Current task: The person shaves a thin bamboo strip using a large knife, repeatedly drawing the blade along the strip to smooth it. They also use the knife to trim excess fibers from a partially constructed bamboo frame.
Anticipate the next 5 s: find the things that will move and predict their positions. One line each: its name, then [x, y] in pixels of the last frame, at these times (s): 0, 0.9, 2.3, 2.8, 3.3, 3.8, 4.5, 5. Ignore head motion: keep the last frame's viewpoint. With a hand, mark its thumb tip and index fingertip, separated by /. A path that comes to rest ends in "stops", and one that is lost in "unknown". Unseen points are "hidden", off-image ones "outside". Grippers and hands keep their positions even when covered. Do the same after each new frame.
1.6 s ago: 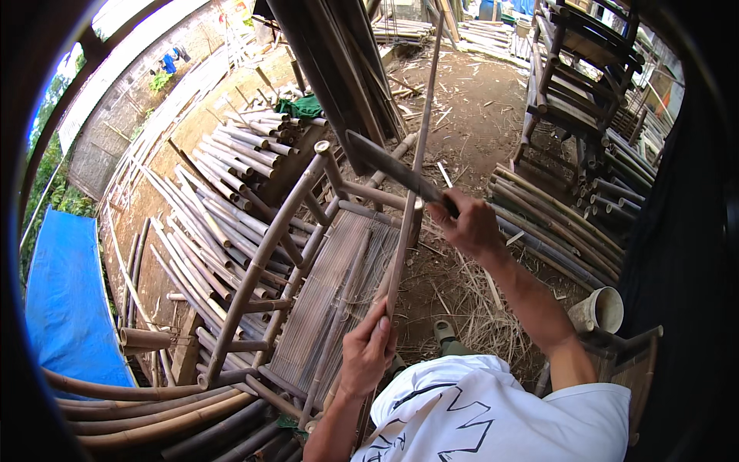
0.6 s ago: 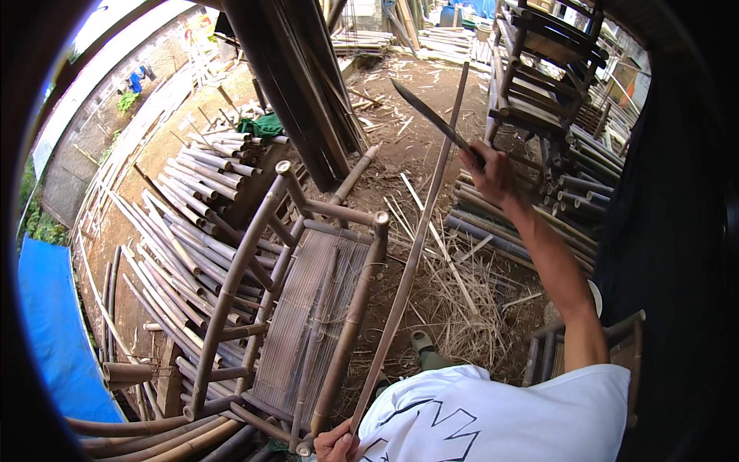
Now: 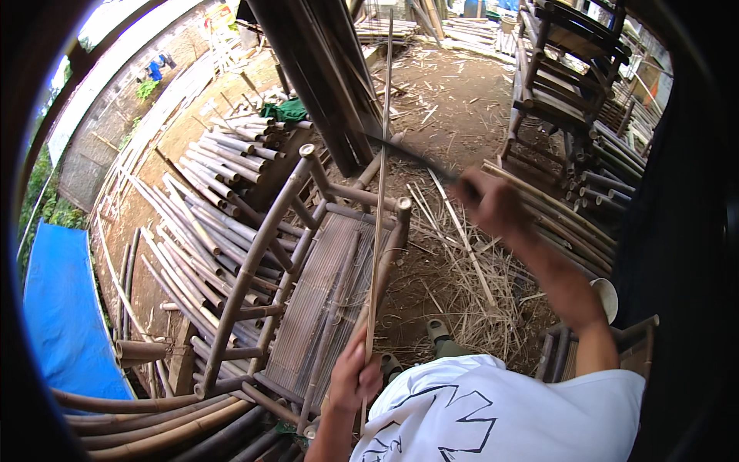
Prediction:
large knife: [430, 165] [422, 199] [457, 167] [376, 295] [399, 256] [416, 200] [426, 161] [405, 305]
thin bamboo strip: [379, 231] [406, 267] [424, 266] [381, 257] [405, 273] [419, 277] [430, 299] [399, 291]
left hand: [357, 346]/[375, 323] [375, 378]/[393, 358] [393, 391]/[405, 372] [384, 332]/[383, 310] [393, 379]/[391, 355] [396, 413]/[396, 390] outside/[418, 447] [419, 376]/[416, 358]
right hand: [451, 193]/[466, 190] [443, 225]/[464, 224] [434, 191]/[436, 207] [397, 312]/[417, 282] [421, 279]/[438, 259] [437, 222]/[456, 220] [446, 171]/[463, 176] [432, 317]/[438, 294]

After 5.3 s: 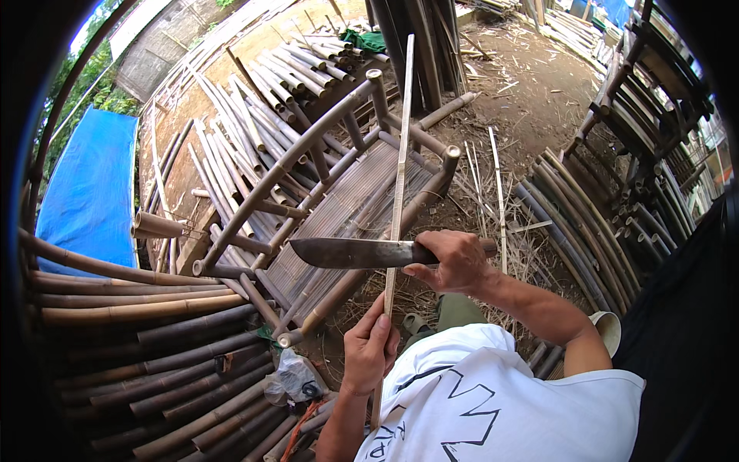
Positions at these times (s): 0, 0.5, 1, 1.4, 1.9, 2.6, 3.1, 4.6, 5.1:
large knife: [383, 253] [400, 177] [423, 195] [417, 214] [421, 167] [470, 148] [442, 176] [414, 221] [459, 115]
thin bamboo strip: [396, 225] [399, 239] [413, 224] [432, 237] [440, 264] [423, 283] [449, 249] [422, 268] [433, 295]
left hand: [386, 317]/[389, 293] [391, 369]/[391, 345] [417, 264]/[423, 252] [444, 281]/[433, 264] [468, 366]/[457, 348] [451, 384]/[436, 367] [463, 332]/[461, 320] [454, 356]/[441, 340] [464, 403]/[453, 391]
right hand: [404, 272]/[428, 252] [430, 205]/[436, 192] [415, 209]/[419, 210] [441, 229]/[447, 214] [444, 182]/[452, 186] [468, 150]/[462, 168] [429, 192]/[432, 201] [439, 230]/[447, 222] [471, 140]/[475, 158]

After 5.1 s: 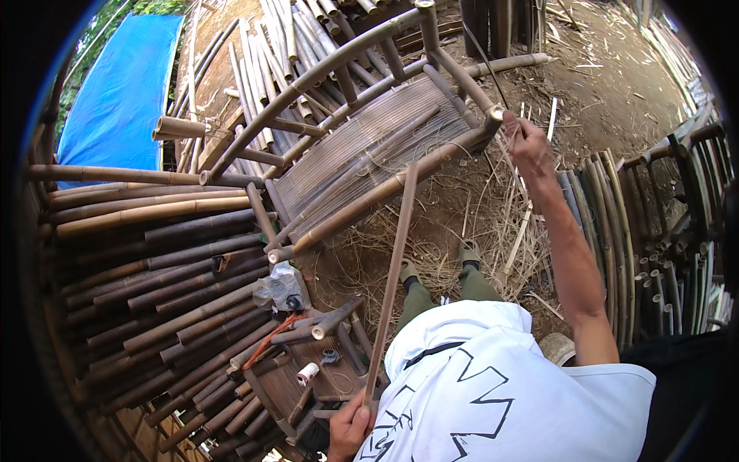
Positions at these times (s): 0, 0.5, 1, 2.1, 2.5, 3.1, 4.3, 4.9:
large knife: [494, 83] [459, 145] [513, 78] [448, 42] [447, 76] [427, 101] [436, 85] [451, 144]
thin bamboo strip: [391, 283] [432, 241] [426, 173] [356, 97] [365, 117] [375, 113] [363, 124] hidden
left hand: [368, 402]/[369, 384] [403, 353]/[402, 335] [368, 240]/[373, 236] [352, 103]/[345, 121] [361, 118]/[352, 131] [358, 116]/[346, 130] [363, 139]/[353, 129] [370, 165]/[365, 178]
right hand: [497, 122]/[500, 143] [469, 175]/[483, 176] [500, 82]/[493, 85] [439, 43]/[443, 48] [443, 90]/[451, 78] [429, 112]/[432, 102] [441, 95]/[439, 85] [452, 144]/[450, 147]

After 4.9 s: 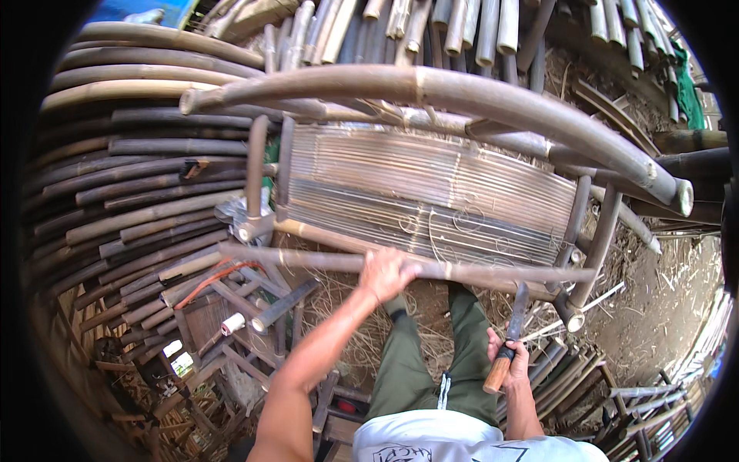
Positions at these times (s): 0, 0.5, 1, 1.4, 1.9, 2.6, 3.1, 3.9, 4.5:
large knife: [512, 333] [451, 406] [387, 450] outside outside outside outside outside [359, 434]
long bamboo slat: [410, 267] [499, 351] outside [373, 453] outside outside outside outside [369, 409]
left hand: [421, 269]/[404, 266] [343, 440]/[346, 405] outside outside outside outside outside outside [349, 455]/[342, 440]
right hand: [511, 343]/[509, 324] [417, 418]/[449, 382] [362, 455]/[379, 446] outside outside outside outside outside [360, 445]/[375, 441]

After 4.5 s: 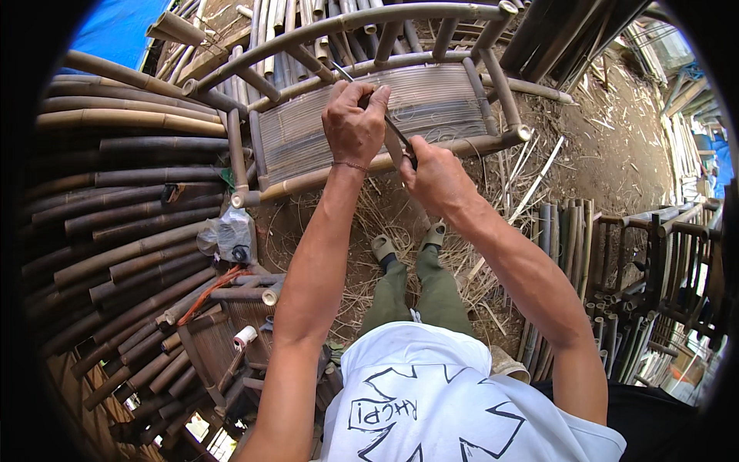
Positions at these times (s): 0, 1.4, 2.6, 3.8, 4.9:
large knife: [393, 127] [417, 186] [399, 180] [416, 208] [415, 209]
long bamboo slat: [394, 148] [388, 154] [362, 150] [348, 162] [354, 172]
split bamboo strip: hidden [394, 126] [390, 135] [386, 162] [388, 177]
left hand: [385, 87]/[376, 91] [391, 103]/[380, 107] [400, 140]/[392, 144] [384, 153]/[377, 156] [389, 170]/[383, 172]
right hand: [405, 160]/[416, 156] [435, 212]/[445, 213] [409, 196]/[416, 194] [427, 221]/[434, 220] [428, 222]/[435, 219]

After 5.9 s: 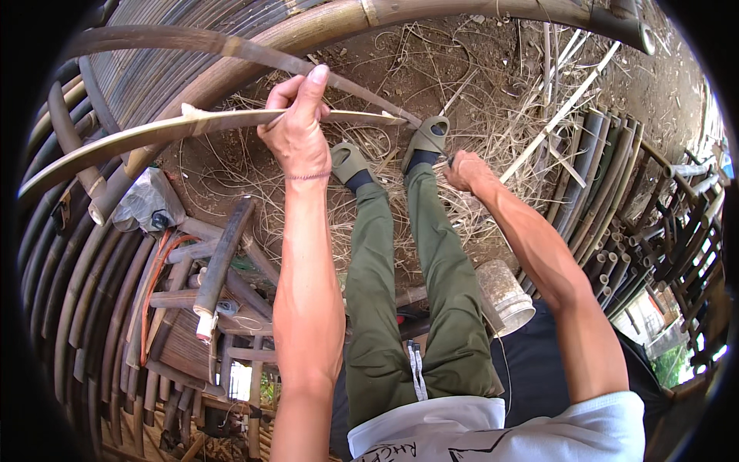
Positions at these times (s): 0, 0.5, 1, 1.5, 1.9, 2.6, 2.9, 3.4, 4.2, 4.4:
large knife: [446, 157] [415, 143] hidden hidden hidden [628, 267] [523, 276] outside [350, 259] [448, 161]
long bamboo slat: [225, 119] [133, 274] hidden hidden hidden hidden hidden hidden outside outside
split bamboo strip: [283, 62] [248, 156] hidden hidden hidden hidden hidden hidden hidden hidden
left hand: [315, 73]/[305, 79] [144, 174]/[159, 183] unknown
right hand: [442, 166]/[455, 167] [440, 190]/[450, 180] unknown

